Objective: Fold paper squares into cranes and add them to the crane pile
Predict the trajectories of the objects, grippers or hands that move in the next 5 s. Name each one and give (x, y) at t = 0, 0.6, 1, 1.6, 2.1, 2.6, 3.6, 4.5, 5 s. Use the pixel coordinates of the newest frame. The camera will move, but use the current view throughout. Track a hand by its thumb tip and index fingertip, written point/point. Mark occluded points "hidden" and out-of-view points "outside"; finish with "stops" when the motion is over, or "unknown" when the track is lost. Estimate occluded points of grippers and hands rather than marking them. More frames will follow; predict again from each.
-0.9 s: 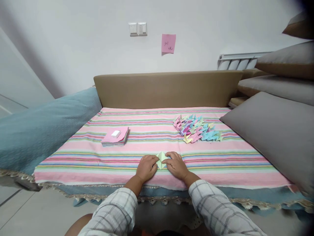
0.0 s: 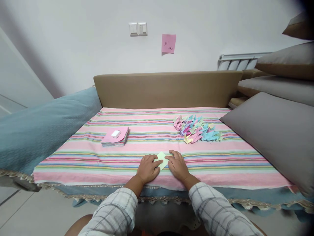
right hand: (170, 162)/(165, 158) (165, 157)/(162, 153) (170, 161)/(166, 158) (167, 161)/(162, 158) (167, 163)/(161, 161) (167, 168)/(161, 167) (166, 158)/(161, 154) (167, 169)/(161, 170) (165, 155)/(161, 152)

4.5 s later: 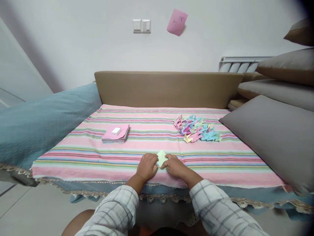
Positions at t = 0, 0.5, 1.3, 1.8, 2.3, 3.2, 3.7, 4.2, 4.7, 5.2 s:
left hand: (155, 165)/(159, 162) (153, 163)/(158, 160) (157, 164)/(157, 153) (153, 160)/(159, 153) (154, 158)/(159, 152) (158, 160)/(159, 156) (158, 161)/(158, 156) (160, 159)/(160, 145) (160, 158)/(160, 154) (159, 164)/(161, 163)
right hand: (167, 167)/(161, 168) (165, 153)/(160, 150) (170, 154)/(171, 157) (169, 156)/(169, 157) (168, 159)/(166, 158) (165, 161)/(163, 156) stops

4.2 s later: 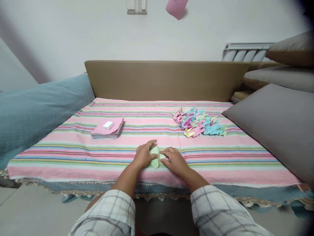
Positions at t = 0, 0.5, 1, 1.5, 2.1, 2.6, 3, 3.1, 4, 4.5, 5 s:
light green origami paper: (156, 157) (157, 158) (158, 157) (158, 157) (159, 156) stops
left hand: (157, 156)/(157, 141) (157, 155)/(157, 150) (156, 162)/(158, 161) (159, 173)/(157, 162) (159, 162)/(158, 155) (161, 160)/(163, 150) (162, 159)/(165, 149) (162, 159)/(165, 149) (161, 161)/(160, 160) (160, 161)/(158, 161) (159, 161)/(156, 162)
right hand: (162, 160)/(159, 152) (162, 160)/(160, 154) (162, 160)/(160, 152) (162, 160)/(160, 152) (164, 160)/(162, 157) (169, 153)/(164, 150) (167, 151)/(167, 147) (168, 152)/(167, 149) (173, 155)/(168, 156) (167, 160)/(165, 160) (167, 158)/(168, 160)

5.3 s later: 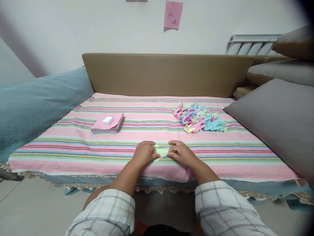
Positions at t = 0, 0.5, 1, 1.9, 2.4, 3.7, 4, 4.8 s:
light green origami paper: (161, 151) (163, 152) (164, 152) (167, 151) (167, 151) (161, 154) (155, 153) (155, 153)
left hand: (159, 156)/(155, 156) (162, 154)/(159, 154) (161, 154)/(159, 155) (166, 157)/(167, 159) (166, 157)/(168, 156) (158, 154)/(159, 151) (153, 154)/(152, 153) (152, 153)/(149, 155)
right hand: (168, 154)/(168, 155) (171, 156)/(169, 156) (170, 152)/(170, 155) (173, 152)/(174, 155) (172, 153)/(173, 148) (169, 158)/(162, 156) (163, 160)/(158, 158) (161, 163)/(159, 160)

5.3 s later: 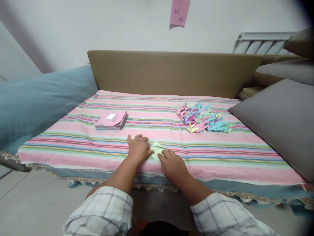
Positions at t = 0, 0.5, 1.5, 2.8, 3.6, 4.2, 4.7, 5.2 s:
left hand: (153, 151)/(149, 153) (146, 153)/(148, 153) (147, 153)/(148, 153) (146, 165)/(154, 153) (146, 162)/(148, 156) (154, 166)/(159, 162) (158, 167)/(164, 158) (159, 166)/(165, 156)
right hand: (162, 162)/(158, 157) (162, 162)/(157, 155) (162, 163)/(156, 154) (162, 164)/(156, 155) (162, 163)/(156, 155) (164, 162)/(160, 157) (175, 154)/(172, 156) (168, 153)/(170, 143)

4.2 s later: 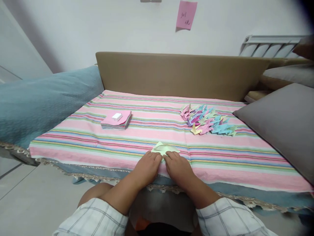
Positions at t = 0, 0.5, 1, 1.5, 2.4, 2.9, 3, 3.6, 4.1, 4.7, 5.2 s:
light green origami paper: (163, 149) (164, 149) (165, 148) (167, 149) (169, 152) (167, 149) (167, 150) (168, 152) (167, 152) (167, 151) (165, 151)
left hand: (158, 165)/(163, 162) (161, 166)/(167, 157) (163, 165)/(168, 156) (163, 169)/(166, 156) (174, 178)/(169, 155) (159, 151)/(162, 154) (157, 149)/(160, 152) (165, 157)/(162, 156) (162, 155)/(160, 156) stops
right hand: (167, 162)/(163, 157) (179, 154)/(175, 156) (171, 153)/(173, 143) (176, 157)/(174, 146) (177, 152)/(173, 149) (174, 154)/(169, 146) (172, 155)/(169, 152) (170, 155)/(169, 157) (168, 154)/(170, 156) (168, 156)/(171, 155) (166, 155)/(165, 153)

